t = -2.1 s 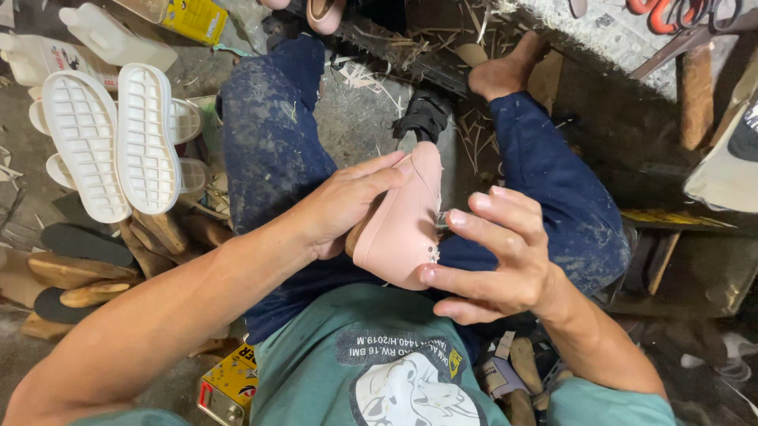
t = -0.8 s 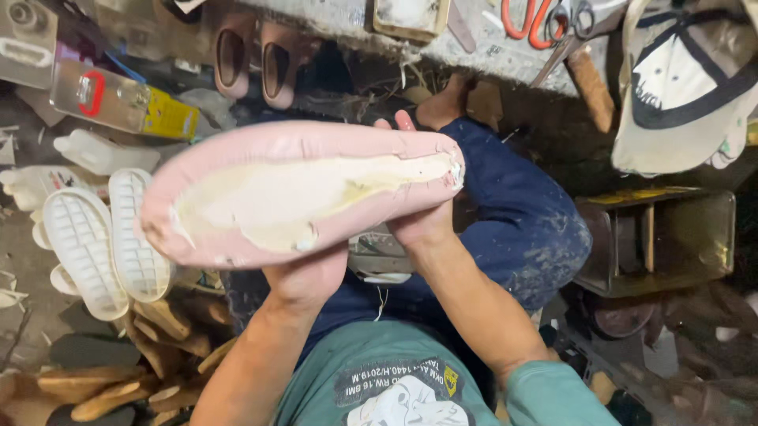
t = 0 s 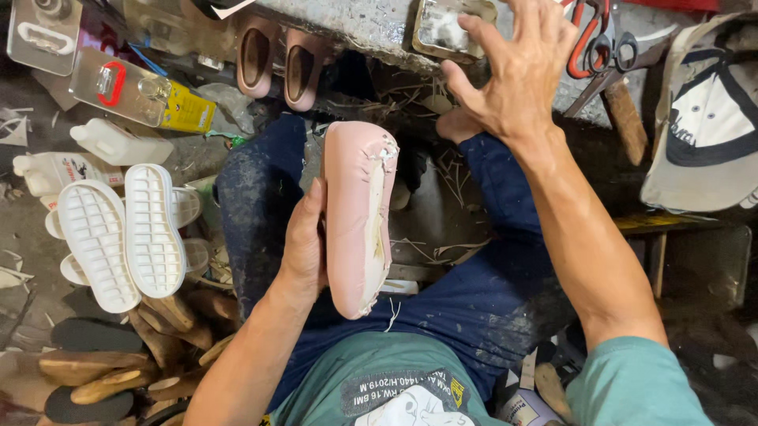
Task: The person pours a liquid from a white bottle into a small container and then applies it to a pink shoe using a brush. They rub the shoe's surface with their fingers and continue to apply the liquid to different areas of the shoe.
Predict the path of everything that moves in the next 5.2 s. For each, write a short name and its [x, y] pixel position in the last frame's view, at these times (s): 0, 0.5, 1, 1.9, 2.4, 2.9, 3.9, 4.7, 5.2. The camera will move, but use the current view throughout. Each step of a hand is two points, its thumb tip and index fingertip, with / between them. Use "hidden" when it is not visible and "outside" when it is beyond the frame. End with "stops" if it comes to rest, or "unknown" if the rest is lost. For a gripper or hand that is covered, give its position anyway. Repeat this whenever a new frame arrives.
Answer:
pink shoe on a wooden last: [358, 217] [380, 225] [395, 243] [387, 245] [372, 235] [338, 211] [389, 241] [388, 247] [388, 251]
left hand: [320, 188]/[364, 177] [354, 259]/[337, 209] [371, 276]/[353, 218] [370, 275]/[346, 226] [348, 225]/[346, 218] [304, 185]/[323, 165] [363, 220]/[361, 187] [361, 230]/[354, 190] [362, 241]/[355, 198]
right hand: [447, 64]/[466, 29] [470, 271]/[460, 203] [488, 290]/[460, 224] [483, 289]/[455, 229] [469, 229]/[456, 183] [451, 66]/[463, 24] [440, 282]/[421, 230] [459, 253]/[437, 197] [463, 276]/[439, 221]

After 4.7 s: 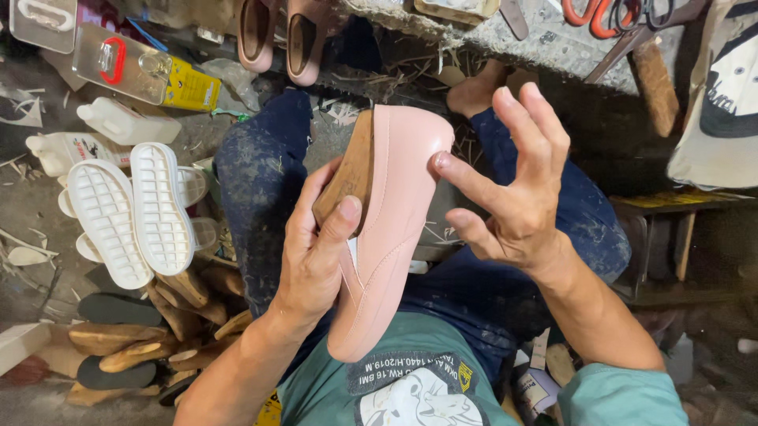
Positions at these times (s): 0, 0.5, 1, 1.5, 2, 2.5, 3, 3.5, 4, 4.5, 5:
pink shoe on a wooden last: [384, 227] [383, 231] [384, 237] [361, 218] [340, 172] [381, 185] [388, 209] [386, 204] [378, 204] [362, 192] [355, 167]
left hand: [352, 209]/[349, 167] [354, 220]/[350, 176] [353, 231]/[348, 181] [321, 209]/[355, 174] [305, 164]/[349, 144] [348, 190]/[380, 149] [357, 219]/[381, 158] [355, 217]/[378, 164] [350, 212]/[361, 163] [333, 188]/[359, 164] [325, 155]/[360, 144]
right hand: [456, 233]/[435, 173] [460, 258]/[436, 199] [481, 240]/[450, 172] [513, 82]/[553, 10] [466, 19]/outside [429, 249]/[408, 192] [439, 280]/[419, 218] [430, 294]/[408, 228] [434, 293]/[403, 232] [477, 222]/[451, 166] [450, 32]/outside

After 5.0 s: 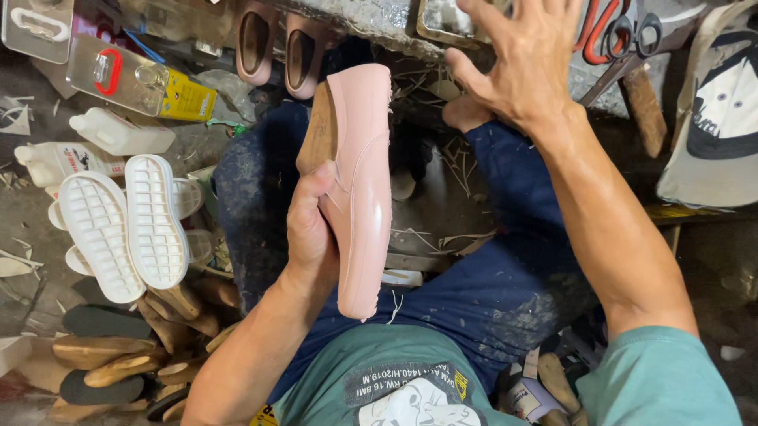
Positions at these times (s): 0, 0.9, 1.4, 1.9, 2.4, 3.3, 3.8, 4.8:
pink shoe on a wooden last: [358, 187] [383, 201] [384, 209] [367, 201] [361, 196] [373, 188] [377, 208] [377, 214]
left hand: [328, 176]/[363, 163] [359, 191]/[379, 164] [363, 203]/[376, 166] [343, 186]/[361, 165] [332, 167]/[348, 153] [339, 156]/[344, 151] [341, 175]/[350, 175] [345, 180]/[350, 186]
right hand: [451, 57]/[465, 9] [440, 330]/[414, 285] [440, 311]/[411, 261] [426, 358]/[394, 316] [462, 88]/[487, 21] [430, 304]/[407, 252] [421, 326]/[403, 287] [455, 350]/[421, 296]

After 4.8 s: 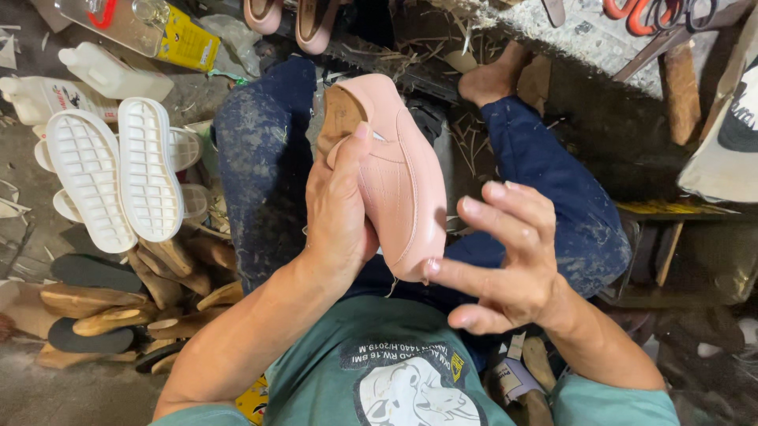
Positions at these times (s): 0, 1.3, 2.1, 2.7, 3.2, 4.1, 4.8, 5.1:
pink shoe on a wooden last: [391, 178] [394, 200] [390, 196] [372, 192] [367, 160] [384, 160] [367, 141] [378, 153]
left hand: [360, 137]/[365, 145] [360, 164]/[369, 178] [355, 164]/[362, 178] [344, 166]/[369, 168] [325, 133]/[393, 137] [349, 137]/[402, 161] [309, 130]/[397, 126] [320, 141]/[411, 139]
right hand: [466, 323]/[432, 266] [424, 294]/[415, 255] [436, 296]/[412, 239] [503, 44]/outside [515, 5]/outside [391, 297]/[359, 240] outside [470, 138]/[469, 62]

